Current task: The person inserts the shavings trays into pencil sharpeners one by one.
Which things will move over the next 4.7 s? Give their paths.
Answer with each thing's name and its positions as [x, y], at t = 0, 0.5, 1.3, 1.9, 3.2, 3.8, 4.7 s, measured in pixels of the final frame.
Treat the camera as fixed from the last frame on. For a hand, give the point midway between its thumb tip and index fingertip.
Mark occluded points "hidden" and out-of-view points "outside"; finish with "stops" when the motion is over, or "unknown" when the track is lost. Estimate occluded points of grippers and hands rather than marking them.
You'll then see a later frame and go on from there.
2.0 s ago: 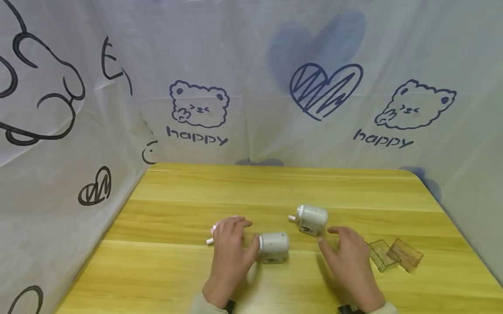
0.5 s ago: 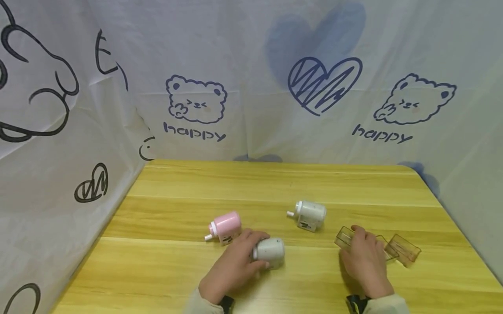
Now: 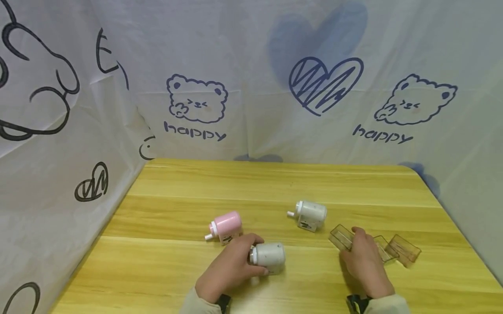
clear grey shavings tray: [341, 237] [337, 236] [316, 250] [305, 258] [296, 261] [294, 262] [291, 263]
right hand: [343, 234] [339, 235] [318, 248] [306, 255] [297, 259] [295, 261] [292, 260]

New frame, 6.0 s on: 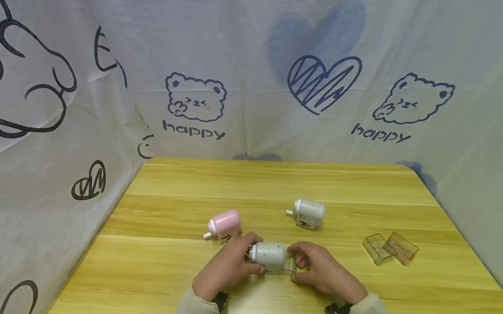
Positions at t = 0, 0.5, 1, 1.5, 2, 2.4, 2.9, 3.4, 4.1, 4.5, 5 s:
clear grey shavings tray: [285, 263] [285, 263] [284, 264] [283, 265] [282, 266] [281, 266] [281, 266] [281, 267] [279, 268] stops
right hand: [286, 259] [285, 259] [284, 258] [282, 257] [281, 257] [281, 257] [281, 257] [280, 257] [279, 256] stops

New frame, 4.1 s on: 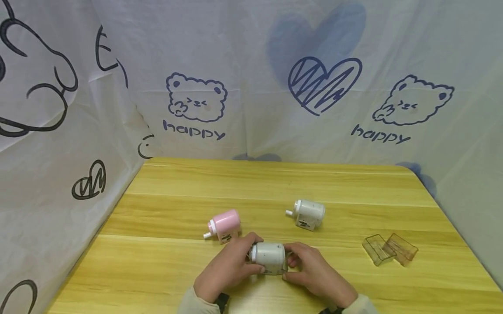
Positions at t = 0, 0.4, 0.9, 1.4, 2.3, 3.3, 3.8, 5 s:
pink pencil sharpener: [225, 225] [225, 225] [225, 225] [225, 225] [225, 225] [226, 225] [227, 224] [245, 228]
left hand: [262, 252] [262, 252] [261, 252] [261, 252] [262, 252] [246, 222] [225, 221] [239, 226]
right hand: [279, 256] [278, 256] [276, 256] [274, 256] [274, 253] [288, 241] [338, 224] [354, 229]

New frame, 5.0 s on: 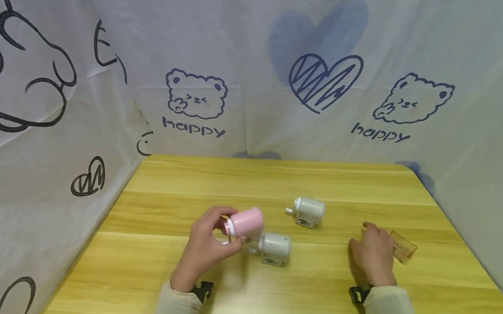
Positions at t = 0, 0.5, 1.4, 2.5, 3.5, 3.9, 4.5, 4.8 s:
pink pencil sharpener: [245, 225] [263, 287] [256, 290] stops
clear amber shavings tray: [403, 247] [403, 247] [398, 243] [408, 240] [402, 237] [403, 217] [324, 251] [313, 262]
left hand: [239, 223] [255, 274] [248, 280] [250, 275] [249, 278] [250, 282] stops
right hand: [353, 227] [354, 226] [399, 228] [413, 238] [403, 236] [398, 220] [327, 247] [318, 260]

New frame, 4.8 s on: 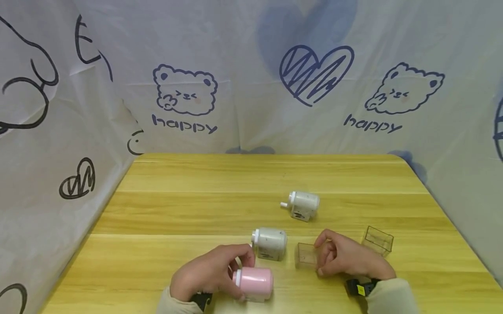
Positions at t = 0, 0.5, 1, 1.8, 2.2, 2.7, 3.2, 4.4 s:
clear amber shavings tray: [307, 256] [296, 270] [287, 278] [282, 279] stops
right hand: [313, 254] [303, 267] [295, 274] [290, 277] stops

